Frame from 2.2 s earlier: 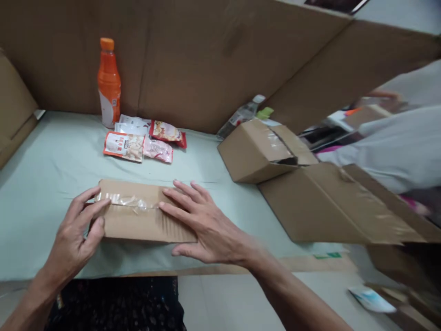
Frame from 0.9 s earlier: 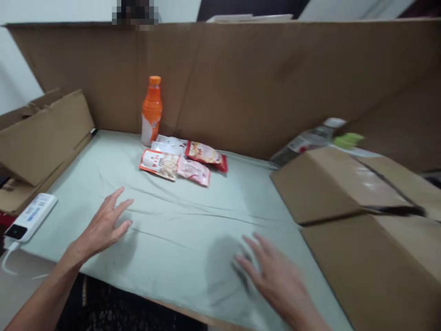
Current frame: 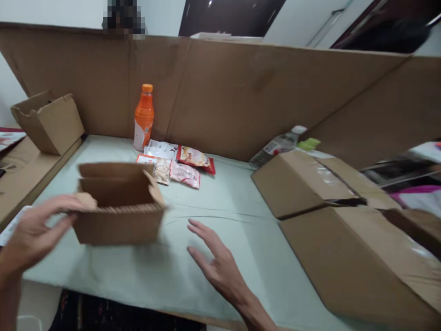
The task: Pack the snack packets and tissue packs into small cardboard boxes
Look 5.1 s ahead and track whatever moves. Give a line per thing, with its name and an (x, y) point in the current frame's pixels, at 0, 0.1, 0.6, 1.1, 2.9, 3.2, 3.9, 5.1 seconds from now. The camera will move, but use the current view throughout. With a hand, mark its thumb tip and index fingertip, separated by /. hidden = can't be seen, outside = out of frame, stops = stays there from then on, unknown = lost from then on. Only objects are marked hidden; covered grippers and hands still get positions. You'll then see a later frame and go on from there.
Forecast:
small cardboard box with tape: (121, 207) (146, 218) (176, 218) (175, 221) (168, 233) (146, 237) (161, 224) (149, 216)
red snack packet: (196, 159) (196, 159) (195, 154) (273, 115) (154, 238) (154, 238) (154, 238) hidden
pink snack packet: (185, 175) (185, 175) (185, 175) (185, 175) (229, 151) (211, 168) (152, 218) hidden
left hand: (74, 216)/(83, 210) (96, 226)/(107, 225) (120, 242)/(151, 232) (121, 239)/(147, 235) (118, 258)/(135, 262) (119, 254)/(145, 258) (112, 253)/(113, 219) (120, 221)/(133, 205)
right hand: (190, 245)/(184, 228) (197, 242)/(189, 225) (206, 171)/(203, 160) (250, 144)/(235, 143) (213, 157)/(203, 162) unknown

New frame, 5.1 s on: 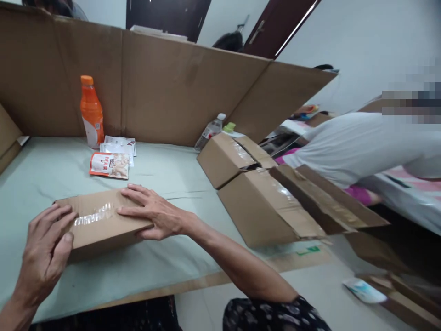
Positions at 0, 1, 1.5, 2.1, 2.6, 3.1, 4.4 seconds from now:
small cardboard box with tape: (103, 221) (203, 162) (199, 164) stops
small cardboard box with torn flaps: (7, 133) (7, 133) (7, 133) outside (108, 224) (110, 229) (99, 232)
left hand: (68, 235)/(80, 215) (113, 223)/(115, 208) outside outside (51, 265)/(65, 271) (54, 272)/(69, 262) (57, 257)/(70, 253)
right hand: (137, 237)/(117, 213) (205, 165)/(211, 159) unknown

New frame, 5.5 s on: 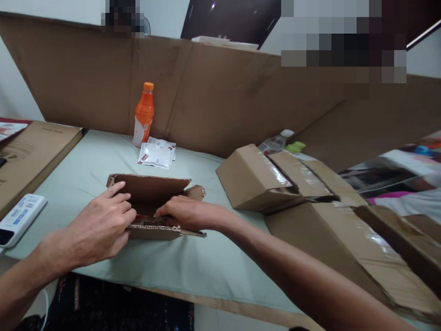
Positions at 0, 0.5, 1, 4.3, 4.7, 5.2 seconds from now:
orange and white snack packet: (148, 221) (158, 220) stops
white tissue pack: (155, 156) (155, 156) (154, 164) (152, 212) stops
white tissue pack: (163, 145) (163, 145) (163, 145) hidden (204, 157) (147, 201)
left hand: (130, 227)/(134, 225) (130, 234)/(136, 240) (138, 236)/(145, 237) (139, 219)/(142, 221) (136, 223)/(135, 226) (128, 223)/(131, 228)
right hand: (169, 220)/(157, 226) (181, 146)/(175, 147) (159, 155)/(161, 156) unknown

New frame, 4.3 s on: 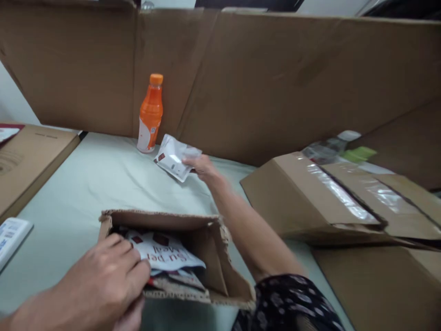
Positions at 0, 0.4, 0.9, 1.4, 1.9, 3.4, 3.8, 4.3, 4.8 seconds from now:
small cardboard box with torn flaps: (169, 257) (170, 261) (164, 262) (160, 274) (166, 276) (393, 298) (417, 321) (417, 321) (312, 307)
white tissue pack: hidden hidden (150, 252) (149, 265) stops
left hand: (140, 281)/(144, 285) (135, 288)/(132, 295) (119, 305)/(126, 303) (92, 294)/(94, 264) (109, 272)/(114, 245) (185, 286)/(198, 269) (182, 306)/(194, 287) unknown

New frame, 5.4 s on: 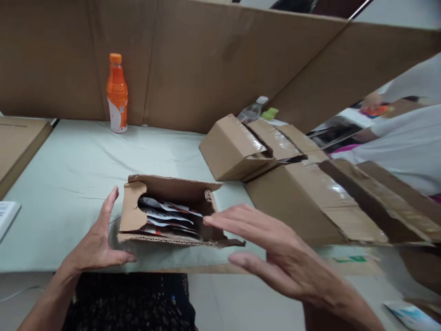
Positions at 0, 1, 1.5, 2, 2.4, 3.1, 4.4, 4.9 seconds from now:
small cardboard box with torn flaps: (172, 213) (170, 214) (170, 211) (122, 193) (126, 192) (123, 186) (14, 132) outside
orange and white snack packet: (162, 233) (162, 233) (162, 233) (162, 233) (162, 233) (138, 111) (149, 142) (149, 142)
white tissue pack: (167, 219) (167, 219) (167, 219) (167, 219) (167, 219) (135, 55) (141, 130) (141, 130)
white tissue pack: (164, 206) (151, 208) (159, 203) (145, 136) (134, 125) stops
left hand: (134, 253)/(112, 191) (138, 241)/(125, 187) (134, 234)/(119, 181) (97, 221)/(72, 185) (96, 222)/(76, 185) (100, 219)/(74, 182) (28, 158)/outside (5, 133)/outside
right hand: (218, 246)/(197, 223) (172, 217)/(166, 215) (184, 202)/(182, 213) (151, 127)/(154, 131) (126, 118)/(126, 126) (159, 110)/(163, 120) (163, 178)/(161, 175) (164, 178)/(161, 176)

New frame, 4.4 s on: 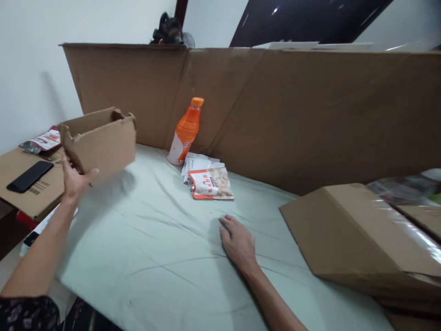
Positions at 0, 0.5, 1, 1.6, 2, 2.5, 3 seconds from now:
small cardboard box with tape: (351, 234) (351, 234) (351, 234) (380, 233) outside outside (209, 276)
small cardboard box with torn flaps: (102, 145) (93, 129) (124, 130) stops
red snack packet: hidden hidden hidden hidden (276, 324) outside outside
pink snack packet: hidden hidden hidden hidden (283, 306) (230, 300) outside
left hand: (102, 167)/(70, 148) (92, 141)/(85, 133) (151, 199)/(140, 173) (160, 239)/(164, 214) (190, 307)/(187, 221) outside/(180, 231) (161, 282)/(147, 205)
right hand: (222, 227)/(217, 221) (224, 228)/(218, 222) (241, 222)/(236, 212) (382, 235)/(371, 228) outside outside/(255, 324) outside/(440, 263)

